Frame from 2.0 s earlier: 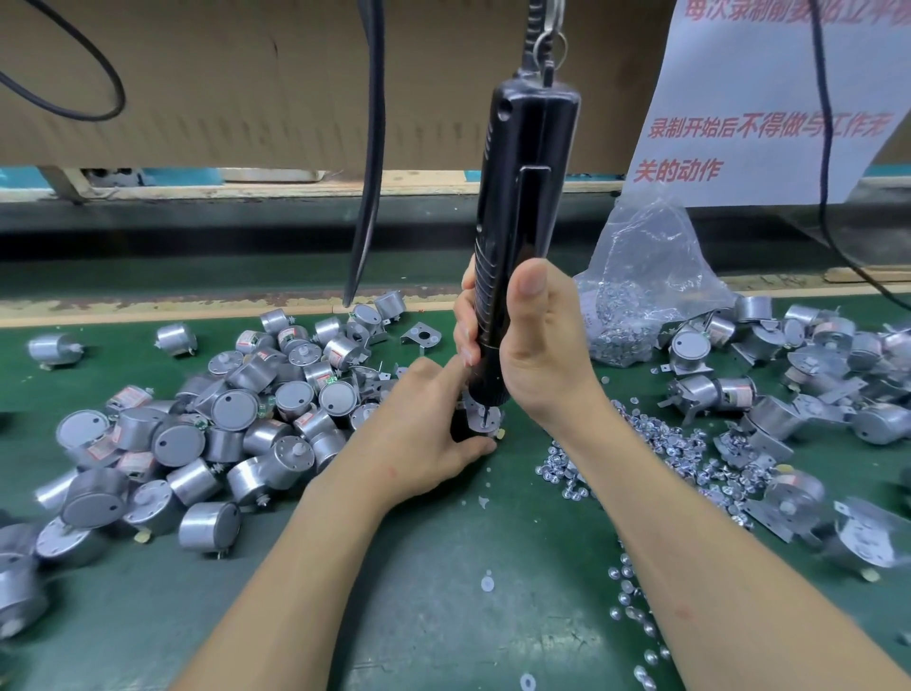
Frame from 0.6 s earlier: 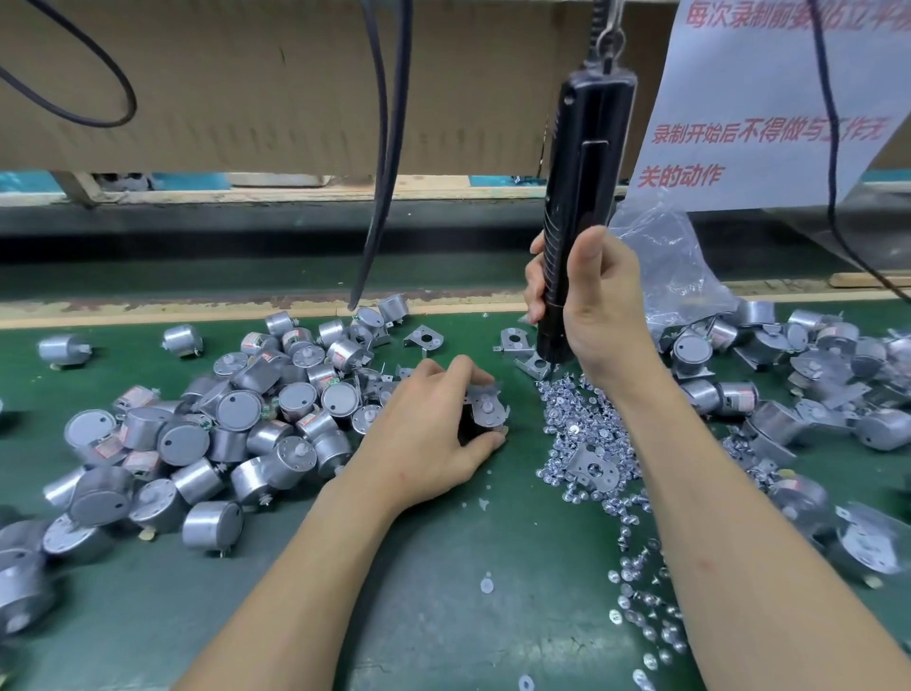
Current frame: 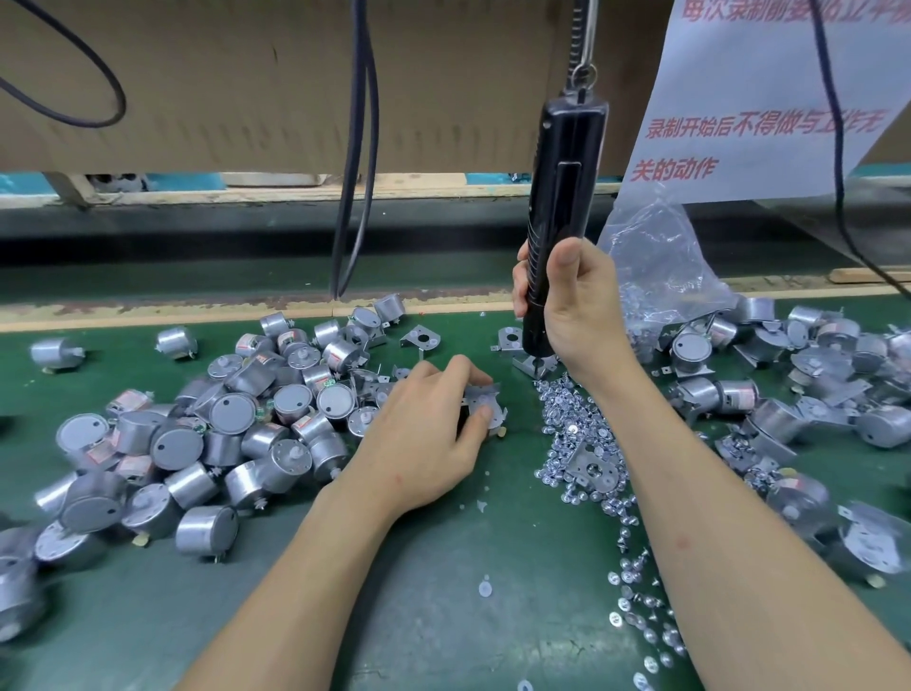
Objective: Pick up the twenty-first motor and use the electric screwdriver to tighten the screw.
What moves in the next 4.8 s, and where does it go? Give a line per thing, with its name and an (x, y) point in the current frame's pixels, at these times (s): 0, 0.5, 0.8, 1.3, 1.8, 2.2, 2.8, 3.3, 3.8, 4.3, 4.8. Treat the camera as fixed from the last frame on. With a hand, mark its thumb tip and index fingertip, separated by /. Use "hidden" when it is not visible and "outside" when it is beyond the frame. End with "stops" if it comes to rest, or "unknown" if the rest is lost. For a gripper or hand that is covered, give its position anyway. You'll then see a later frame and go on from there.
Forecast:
black electric screwdriver: (558, 225) (554, 233) (554, 233) (555, 233) (536, 243) (557, 203) (523, 213) (521, 219) (516, 226) (509, 229) (504, 232)
left hand: (485, 404)/(483, 386) (502, 419)/(484, 387) (500, 428)/(482, 384) (504, 427)/(484, 376) (503, 429)/(486, 385) (509, 442)/(491, 398) (511, 445)/(482, 396) stops
right hand: (562, 222)/(517, 264) (558, 230)/(516, 268) (558, 231)/(515, 271) (562, 229)/(515, 271) (543, 235)/(499, 281) (574, 204)/(497, 255) (534, 217)/(472, 268) (532, 220)/(471, 271) (524, 220)/(469, 281) (517, 221)/(471, 289) (513, 223)/(469, 293)

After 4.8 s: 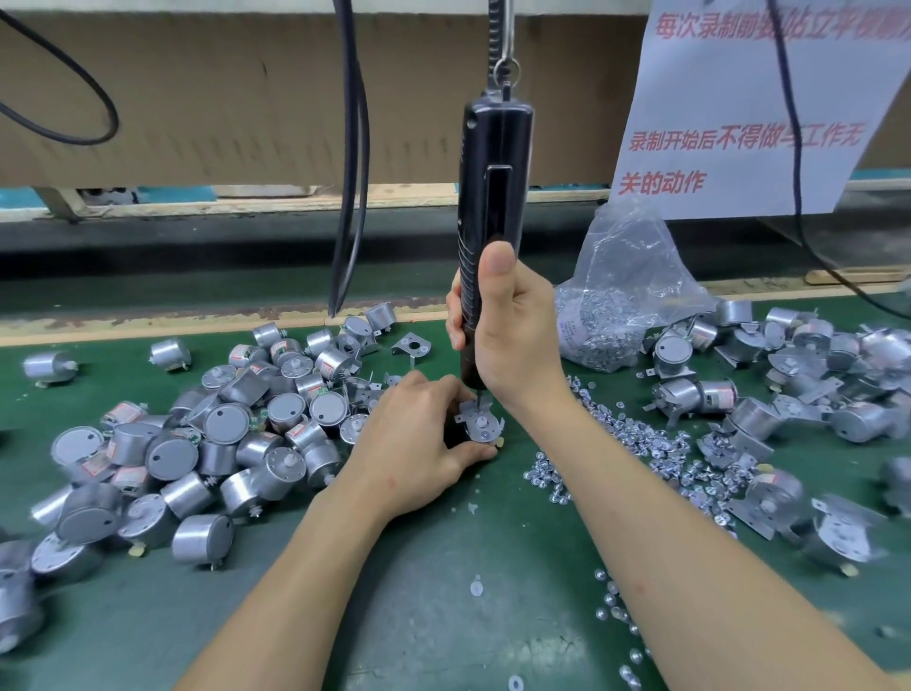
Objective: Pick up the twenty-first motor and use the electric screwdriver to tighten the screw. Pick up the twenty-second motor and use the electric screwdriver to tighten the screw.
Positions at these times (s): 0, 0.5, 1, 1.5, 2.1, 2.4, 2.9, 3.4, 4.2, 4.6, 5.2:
black electric screwdriver: (490, 242) (380, 294) (380, 294) (380, 294) (380, 294) (301, 246) (283, 222) (441, 224) (556, 229) (561, 235) (564, 242)
silver motor with bracket: (481, 425) (482, 445) (604, 467) hidden hidden hidden hidden hidden hidden hidden hidden
round silver motor: hidden hidden hidden hidden hidden hidden hidden (398, 449) (486, 442) (469, 446) (469, 447)
left hand: (498, 446)/(470, 406) (500, 468)/(485, 435) (641, 506)/(566, 387) (691, 426)/(684, 416) (377, 436)/(355, 416) (353, 461)/(340, 444) (411, 459)/(376, 425) (414, 457)/(369, 426) (511, 455)/(473, 432) (497, 463)/(463, 437) (422, 425)/(419, 402)
right hand: (495, 236)/(456, 301) (497, 367)/(493, 384) (591, 425)/(587, 431) (893, 356)/(790, 328) (338, 303)/(391, 238) (245, 299)/(276, 248) (249, 276)/(304, 206) (389, 234)/(408, 220) (527, 208)/(531, 261) (541, 211)/(531, 275) (536, 216)/(530, 277)

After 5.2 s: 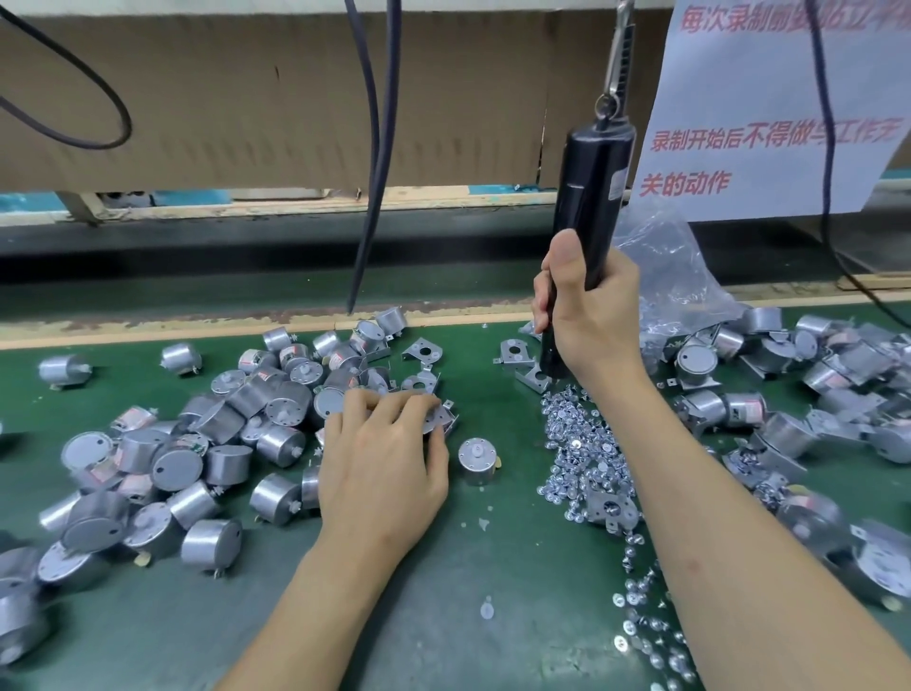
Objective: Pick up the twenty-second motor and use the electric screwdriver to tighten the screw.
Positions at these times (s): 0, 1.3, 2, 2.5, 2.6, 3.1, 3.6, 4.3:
black electric screwdriver: (581, 248) (536, 274) (540, 270) (534, 274) (534, 276) (531, 274) (529, 275) (538, 268)
flat metal mounting bracket: hidden hidden hidden (423, 461) (422, 461) (413, 466) (401, 433) (479, 446)
left hand: (431, 435)/(428, 411) (459, 432)/(459, 421) (463, 478)/(463, 438) (426, 454)/(455, 452) (436, 462)/(461, 454) (430, 470)/(414, 469) (439, 405)/(426, 431) (486, 468)/(483, 415)
right hand: (552, 222)/(545, 284) (510, 245)/(508, 314) (518, 244)/(510, 312) (505, 253)/(507, 317) (505, 251)/(508, 316) (501, 253)/(502, 317) (501, 253)/(499, 317) (514, 245)/(506, 313)

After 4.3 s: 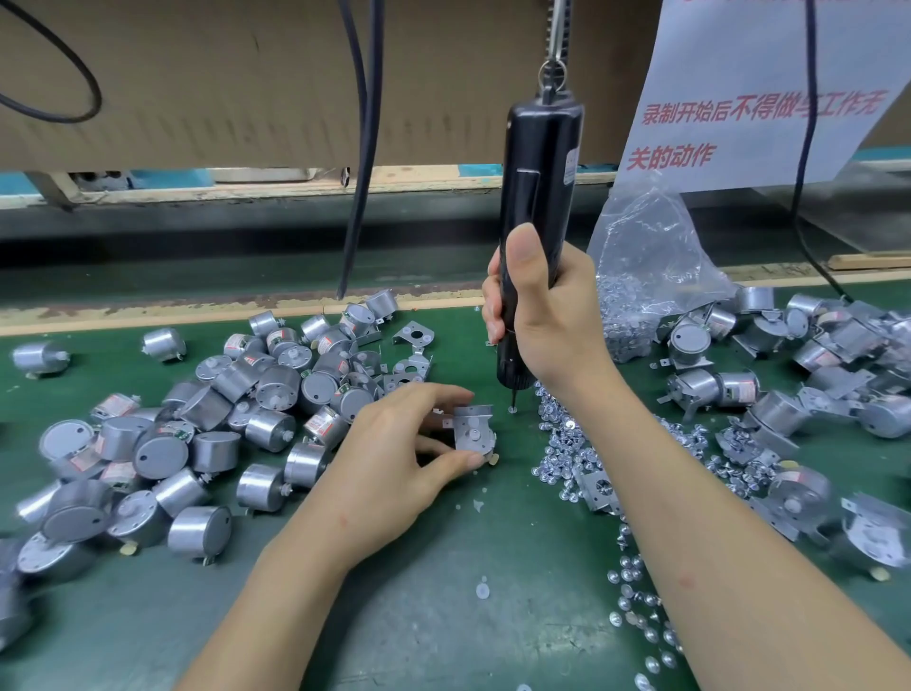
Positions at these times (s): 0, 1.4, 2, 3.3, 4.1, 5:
black electric screwdriver: (532, 239) (557, 216) (563, 212) (511, 250) (487, 259) (509, 232)
flat metal mounting bracket: (473, 427) (476, 428) (473, 428) (474, 442) (472, 446) (473, 436)
left hand: (480, 449)/(476, 396) (488, 454)/(480, 403) (483, 453)/(477, 403) (489, 463)/(475, 432) (485, 463)/(468, 425) (491, 463)/(470, 425)
right hand: (508, 216)/(499, 292) (550, 178)/(505, 264) (559, 173)/(506, 262) (510, 221)/(450, 311) (468, 234)/(440, 331) (508, 234)/(446, 280)

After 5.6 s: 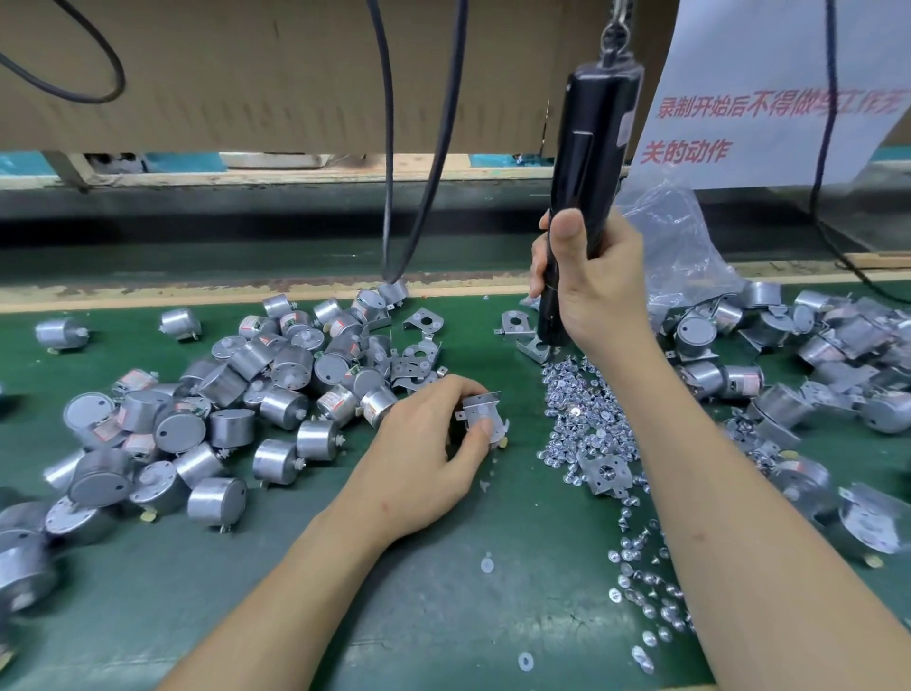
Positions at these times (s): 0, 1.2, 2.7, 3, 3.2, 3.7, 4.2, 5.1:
black electric screwdriver: (584, 199) (579, 206) (541, 223) (537, 227) (539, 227) (549, 207) (532, 197) (510, 206)
left hand: (484, 418)/(488, 402) (505, 439)/(492, 407) stops
right hand: (562, 189)/(544, 234) (561, 200)/(541, 240) (527, 216)/(502, 263) (521, 219)/(500, 265) (522, 219)/(503, 267) (526, 204)/(506, 246) (514, 208)/(477, 244) (489, 214)/(457, 253)

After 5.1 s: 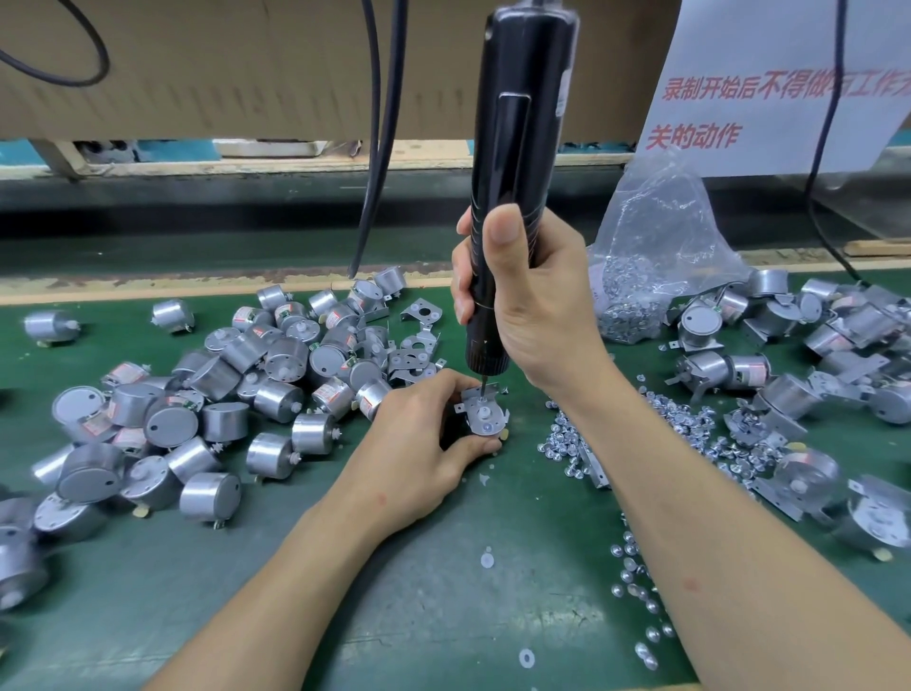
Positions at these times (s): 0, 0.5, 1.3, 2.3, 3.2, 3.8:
black electric screwdriver: (510, 188) (520, 184) (516, 188) (547, 190) (530, 218) (544, 180)
right hand: (488, 195)/(455, 239) (500, 193)/(467, 235) (497, 198)/(463, 237) (527, 184)/(493, 238) (506, 216)/(488, 272) (525, 175)/(487, 234)

